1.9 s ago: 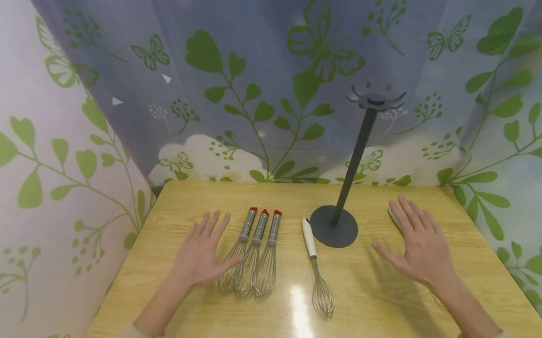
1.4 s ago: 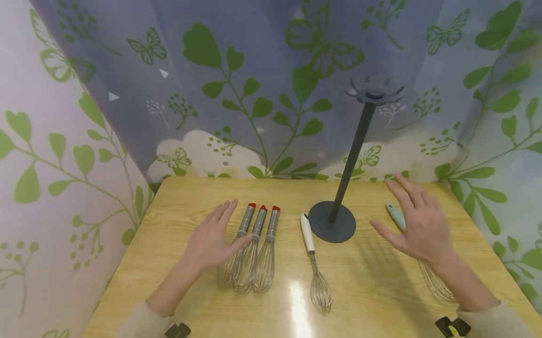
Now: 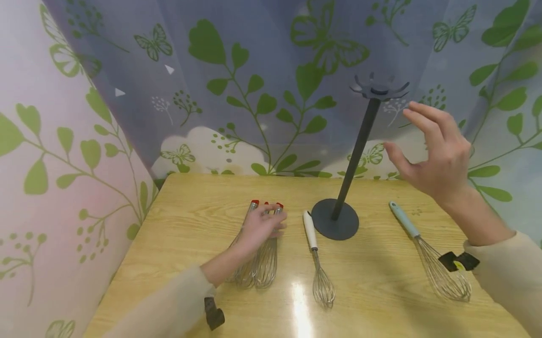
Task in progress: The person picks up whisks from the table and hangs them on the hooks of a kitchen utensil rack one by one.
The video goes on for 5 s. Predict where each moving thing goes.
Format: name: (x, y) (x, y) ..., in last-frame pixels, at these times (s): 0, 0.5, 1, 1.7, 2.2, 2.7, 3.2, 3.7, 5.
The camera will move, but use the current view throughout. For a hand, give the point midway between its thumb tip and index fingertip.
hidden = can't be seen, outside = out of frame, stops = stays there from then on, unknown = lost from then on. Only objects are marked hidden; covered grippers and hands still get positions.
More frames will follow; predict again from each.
white-handled whisk: (316, 257) (316, 257) (316, 257) (316, 257) (316, 257) (316, 257) (314, 258) (313, 256) (319, 242)
left hand: (282, 207) (293, 211) (301, 218) (305, 224) (307, 224) (309, 226) (307, 227) (306, 223) (314, 206)
right hand: (391, 127) (391, 107) (395, 95) stops

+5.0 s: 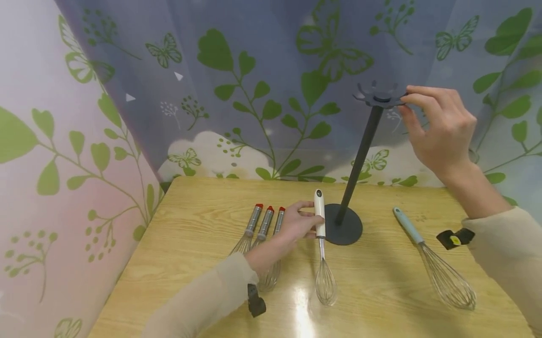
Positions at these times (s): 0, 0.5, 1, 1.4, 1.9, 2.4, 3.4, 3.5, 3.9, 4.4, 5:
white-handled whisk: (322, 246) (325, 238) (331, 229) (337, 224) (346, 212) (347, 197) (363, 185) (363, 183) (368, 176) (372, 169) (372, 168)
left hand: (318, 210) (324, 201) (332, 194) (338, 190) (346, 178) (348, 166) (364, 157) (364, 156) (370, 148) (374, 142) (373, 141)

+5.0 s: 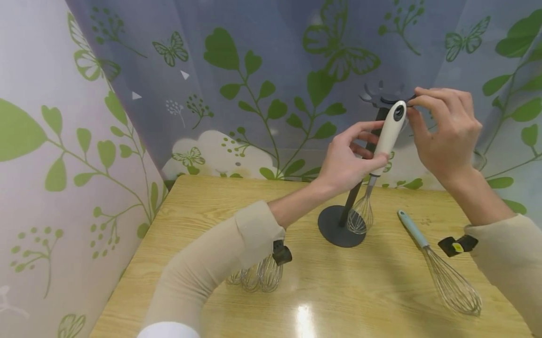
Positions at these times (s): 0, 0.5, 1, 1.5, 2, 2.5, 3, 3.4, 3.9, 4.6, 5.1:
left hand: (380, 143) (377, 142) (373, 142) (372, 144) (373, 146) (376, 145) (374, 146) (366, 148) (336, 152) (312, 163) (300, 175)

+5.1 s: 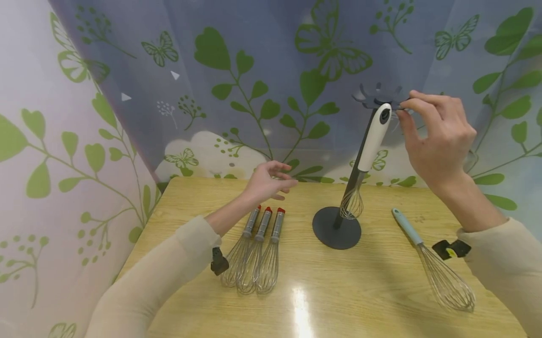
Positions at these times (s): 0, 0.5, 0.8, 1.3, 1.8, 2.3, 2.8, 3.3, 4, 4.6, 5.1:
left hand: (294, 175) (286, 191) (284, 197) (282, 205) (280, 208) (280, 214) (281, 216) (281, 218) (285, 218) (287, 221) (288, 223)

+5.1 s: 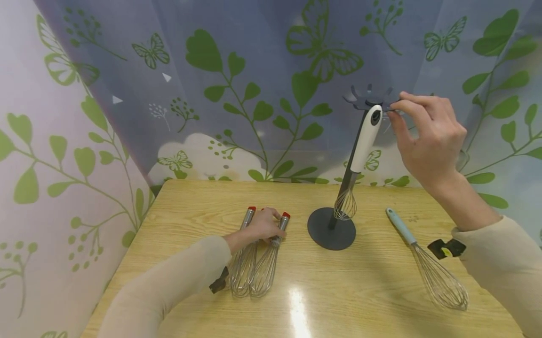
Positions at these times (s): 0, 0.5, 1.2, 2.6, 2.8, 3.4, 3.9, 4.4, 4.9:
steel whisk with red cap: (273, 253) (274, 253) (277, 248) (291, 231) (294, 227) (303, 225) (305, 216) (306, 210) (311, 205)
left hand: (282, 225) (283, 225) (284, 220) (295, 198) (298, 195) (306, 194) (306, 184) (307, 178) (312, 172)

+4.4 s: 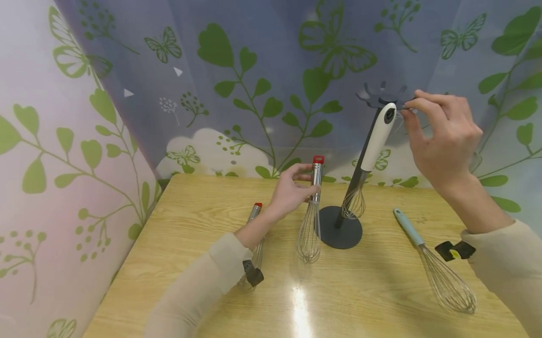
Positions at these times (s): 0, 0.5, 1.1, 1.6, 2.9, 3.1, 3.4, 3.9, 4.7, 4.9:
steel whisk with red cap: (314, 208) (320, 203) (326, 193) (329, 182) (344, 164) (344, 162) (346, 160) (347, 158) (344, 157) (342, 157)
left hand: (315, 176) (321, 171) (328, 164) (332, 155) (348, 138) (348, 136) (350, 135) (350, 132) stops

